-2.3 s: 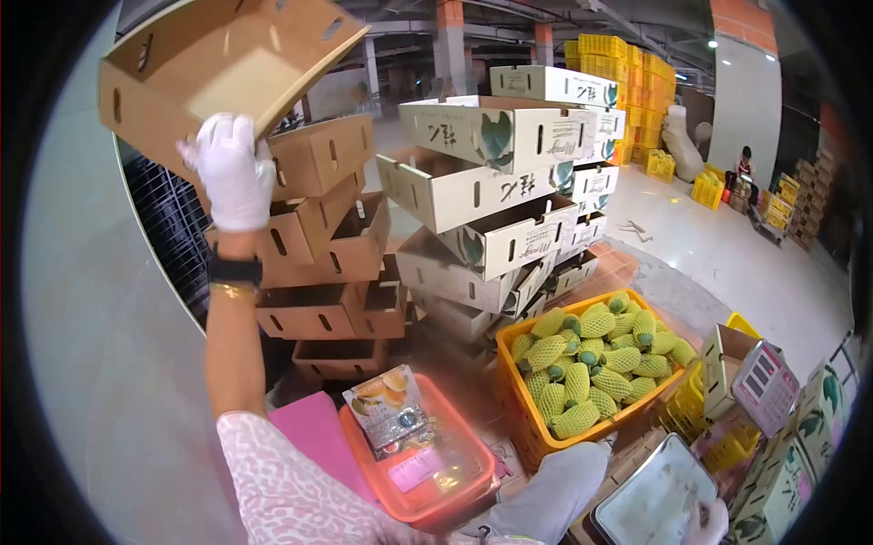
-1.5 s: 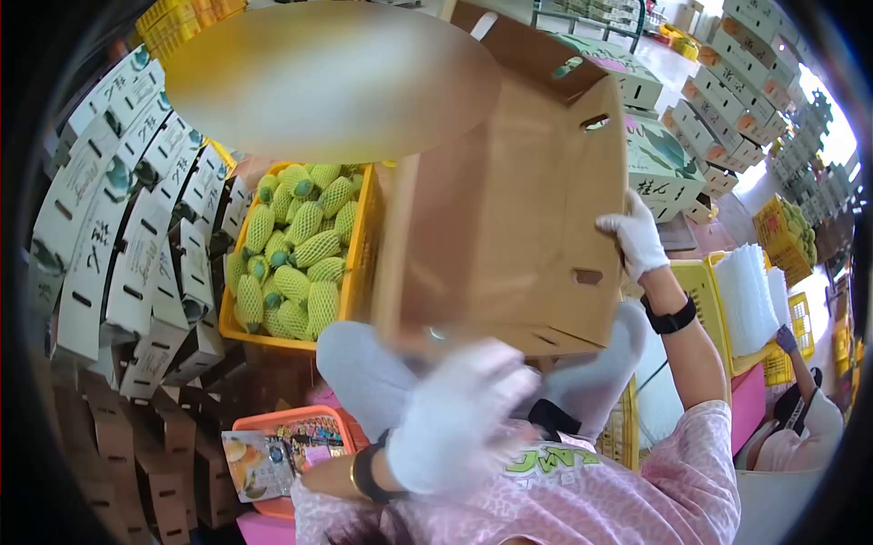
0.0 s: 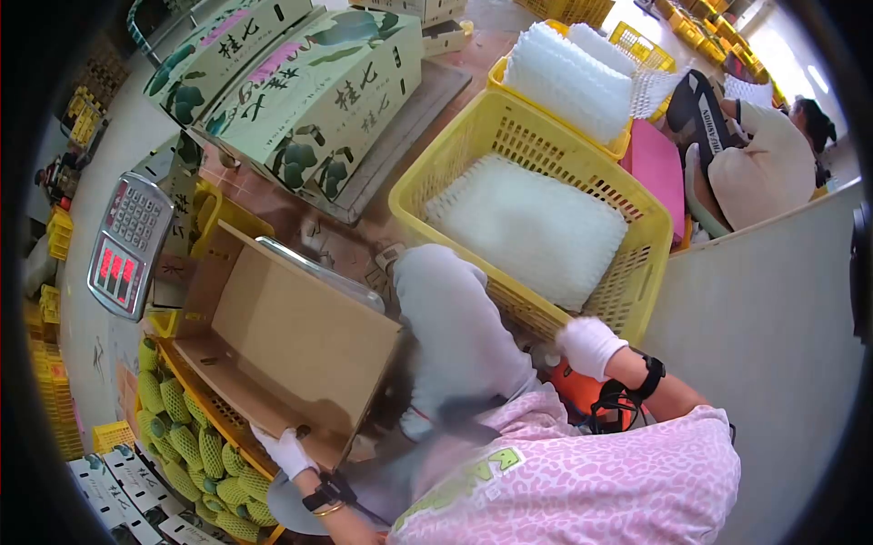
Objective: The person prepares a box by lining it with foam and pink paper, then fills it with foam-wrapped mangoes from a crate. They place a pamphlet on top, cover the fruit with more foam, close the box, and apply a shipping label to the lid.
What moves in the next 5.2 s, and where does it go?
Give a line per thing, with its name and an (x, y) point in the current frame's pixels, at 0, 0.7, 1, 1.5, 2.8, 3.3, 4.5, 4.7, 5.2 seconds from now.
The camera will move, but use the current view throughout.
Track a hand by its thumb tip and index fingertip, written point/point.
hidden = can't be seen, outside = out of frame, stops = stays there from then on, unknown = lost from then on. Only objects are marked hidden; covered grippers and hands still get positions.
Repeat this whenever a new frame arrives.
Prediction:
white foam sheet: (529, 229) (524, 222) (526, 149) (248, 330) (293, 323) (207, 288) stops
pink paper sheet: outside outside outside outside outside outside outside outside (231, 326)
left hand: (289, 430)/(251, 417) (289, 436)/(251, 425) (379, 324)/(290, 278) (252, 411)/(208, 389) (252, 306)/(230, 307) outside unknown
right hand: (569, 357)/(572, 349) (508, 232)/(511, 235) (561, 157)/(559, 157) (259, 358)/(236, 333) (313, 324)/(298, 291) (286, 334)/(286, 319) outside/(324, 539) (271, 533)/(261, 513) (316, 292)/(305, 260)

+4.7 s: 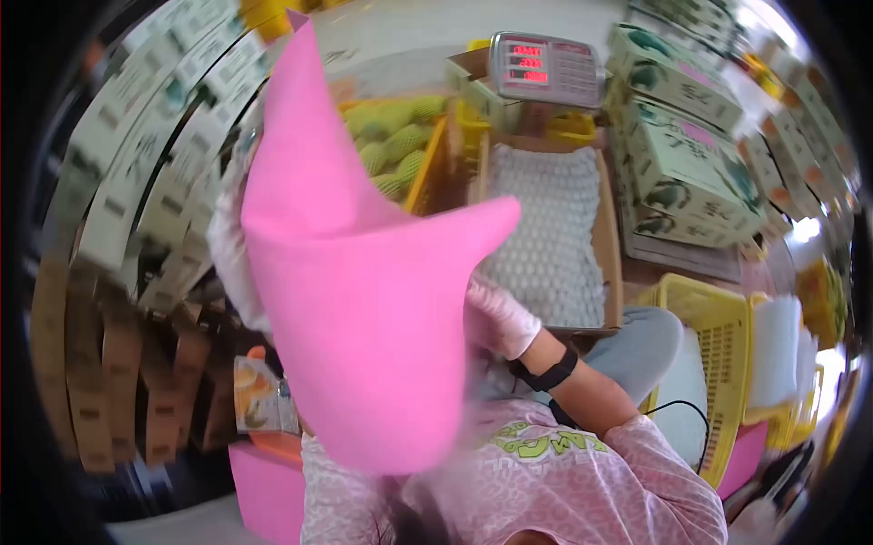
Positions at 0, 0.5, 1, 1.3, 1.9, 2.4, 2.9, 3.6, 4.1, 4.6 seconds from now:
pink paper sheet: (368, 286) (546, 193) (546, 216) (540, 235) (537, 236) (538, 246) (533, 228) stops
foam-wrapped mango: hidden hidden hidden hidden hidden hidden (332, 241) (320, 232) (541, 248) (579, 306)
left hand: (239, 202)/(269, 119) (496, 188)/(486, 178) (487, 227)/(493, 219) (497, 266)/(493, 263) (529, 293)/(536, 287) (539, 210)/(523, 186) (415, 185)/(394, 181) (333, 227)/(306, 216) (525, 200)/(536, 213) (479, 238)/(489, 209)
right hand: (468, 277)/(433, 261) (612, 255)/(623, 237) (605, 277)/(606, 277) (593, 309)/(592, 311) (563, 309)/(565, 296) (539, 200)/(555, 182) (560, 199)/(561, 184) (570, 253)/(572, 239) (528, 263)/(526, 195) (572, 313)/(559, 285)

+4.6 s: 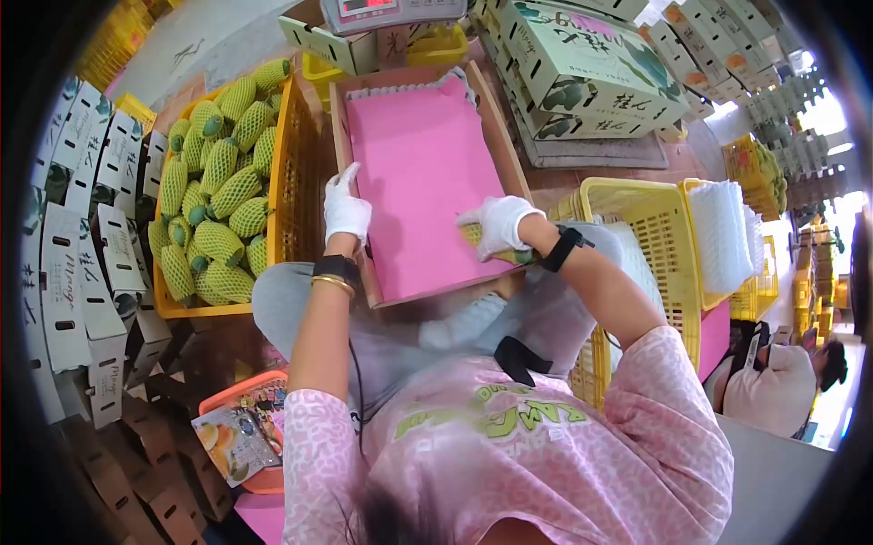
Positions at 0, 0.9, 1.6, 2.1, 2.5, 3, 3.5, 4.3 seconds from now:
foam-wrapped mango: (218, 243) (208, 242) (302, 194) (438, 229) (463, 205) (448, 253) (458, 252) (458, 252)
left hand: (357, 203)/(358, 166) (227, 227)/(192, 257) (318, 204)/(278, 173) (396, 170)/(392, 168) (367, 194)/(337, 160) (360, 207)/(354, 169) (270, 182)/(234, 175) (214, 187)/(202, 175)
right hand: (487, 256)/(464, 225) (482, 221)/(478, 180) (308, 245)/(289, 142) (432, 255)/(421, 182) (465, 225)/(440, 179) (443, 270)/(425, 239) (447, 237)/(435, 184) (309, 185)/(307, 115)

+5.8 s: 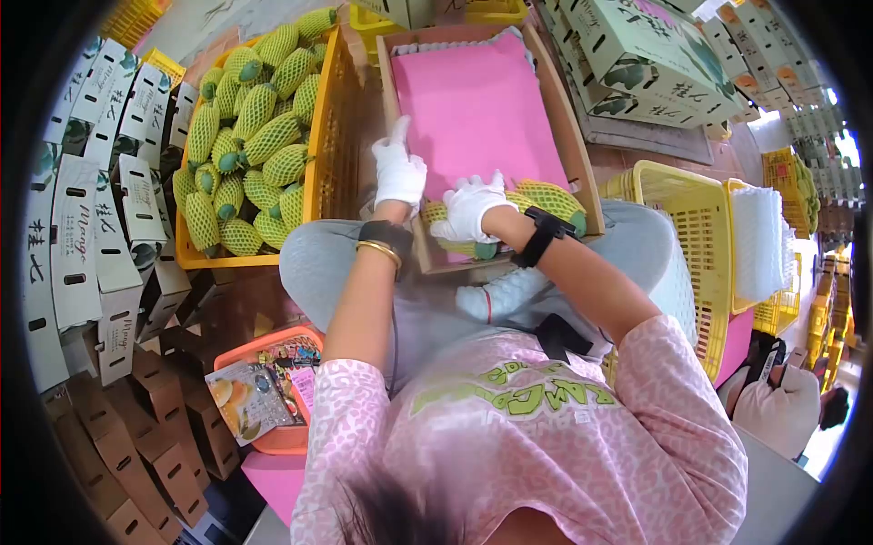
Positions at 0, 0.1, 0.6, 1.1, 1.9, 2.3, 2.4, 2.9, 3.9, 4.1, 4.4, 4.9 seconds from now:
foam-wrapped mango: (550, 203) (550, 203) (550, 203) (550, 203) (550, 203) (550, 203) (550, 203) (565, 217) (554, 207) stops
foam-wrapped mango: (458, 233) (463, 233) (469, 232) (460, 216) (460, 216) (460, 216) (460, 216) (460, 216) (460, 216) (460, 216) (476, 231) (479, 235)
foam-wrapped mango: hidden hidden hidden hidden (259, 103) (466, 91) (528, 109) (651, 147) (629, 156) (633, 155) (631, 154) (621, 153)
left hand: (412, 159)/(406, 119) (414, 156)/(401, 115) (448, 241)/(475, 205) (425, 209)/(445, 156) (261, 119)/(246, 106) (419, 56)/(421, 48) (495, 52)/(496, 57) (559, 222)/(583, 195) (521, 237)/(536, 206) (514, 233)/(534, 196) (453, 248)/(484, 205) (462, 252)/(483, 213)
right hand: (438, 232)/(452, 197) (442, 210)/(461, 171) (578, 211)/(572, 180) (587, 217)/(566, 190) (690, 220)/(688, 204) (505, 100)/(502, 47) (516, 117)/(513, 63) (672, 136)/(644, 129) (644, 140)/(627, 139) (649, 140)/(629, 138) (645, 137)/(624, 136) (630, 136)/(612, 131)

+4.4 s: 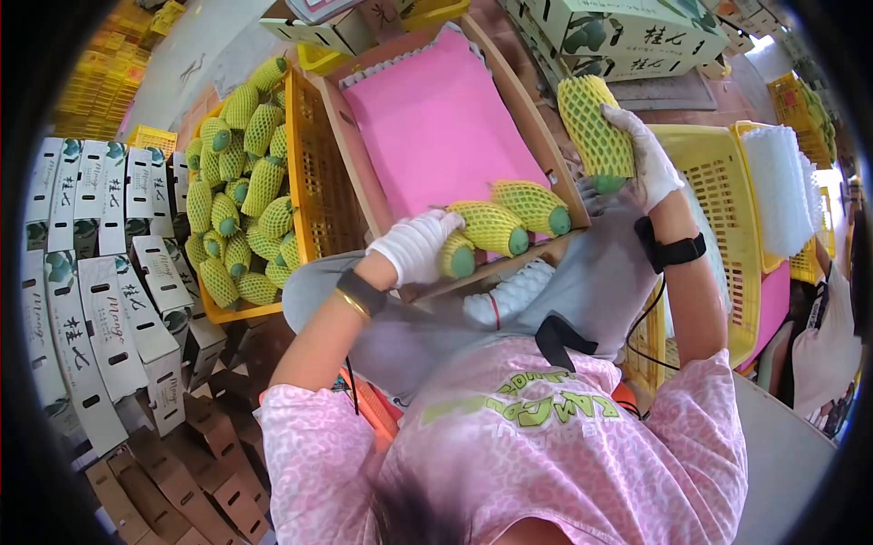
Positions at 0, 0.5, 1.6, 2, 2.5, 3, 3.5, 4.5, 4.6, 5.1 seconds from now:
foam-wrapped mango: (596, 132) (580, 137) (505, 158) stops
foam-wrapped mango: hidden hidden hidden hidden (260, 179) (326, 131) (450, 141) (468, 181) stops
foam-wrapped mango: hidden hidden hidden hidden hidden hidden hidden (235, 202) (244, 189) (403, 193)
left hand: (433, 272)/(456, 223) (446, 273)/(456, 231) (372, 188)/(362, 159) (369, 194)/(355, 155) (275, 182)/(251, 160) (269, 121)/(270, 111) (389, 113)/(403, 115) (235, 206)/(221, 192) (231, 195)/(223, 177) (264, 191)/(276, 187)
right hand: (607, 110)/(586, 112) (583, 116)/(568, 112) (497, 176)/(497, 144) (498, 179)/(499, 139) (500, 135)/(484, 85) (287, 149)/(298, 83) (425, 172)/(393, 108) (394, 164)/(373, 118) (334, 161)/(311, 117) (394, 209)/(372, 167)

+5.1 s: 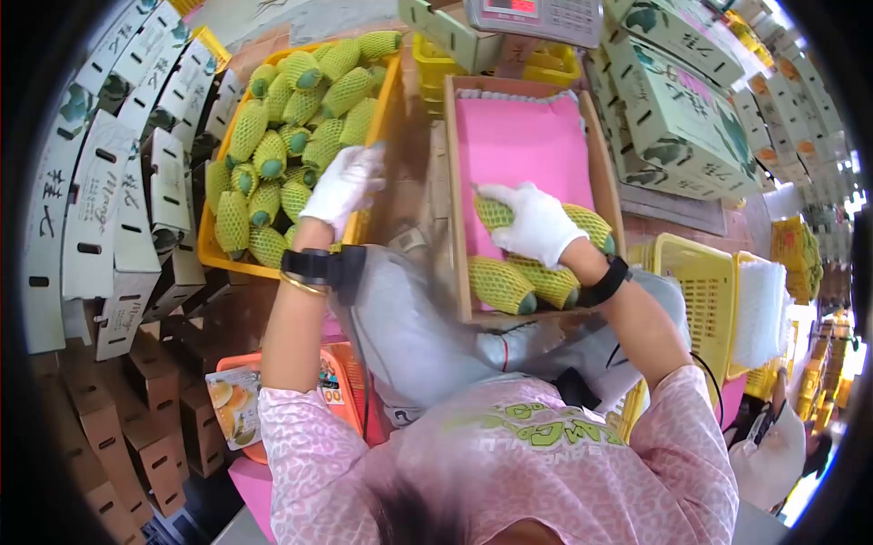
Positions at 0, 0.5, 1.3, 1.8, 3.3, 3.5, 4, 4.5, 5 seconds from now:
foam-wrapped mango: (507, 221) (506, 250) stops
foam-wrapped mango: hidden (241, 185) (432, 81) (600, 138) (579, 184) stops
foam-wrapped mango: hidden hidden hidden hidden (262, 151) (302, 131) (515, 189) (508, 224) (539, 192)
left hand: (372, 151)/(373, 154) (269, 170)/(230, 158) (420, 55)/(432, 56) (583, 85)/(590, 91) (284, 148)/(252, 141) (289, 126)/(303, 124) (510, 147)/(496, 116) (458, 178)/(458, 157) (243, 223)/(231, 220)
right hand: (497, 231)/(487, 185) (493, 261)/(479, 217) (477, 127)/(495, 36) (599, 161)/(611, 91) (642, 202)/(644, 161) (572, 169)/(568, 107) (513, 193)/(498, 179) (510, 224)/(499, 166) (527, 202)/(526, 174)

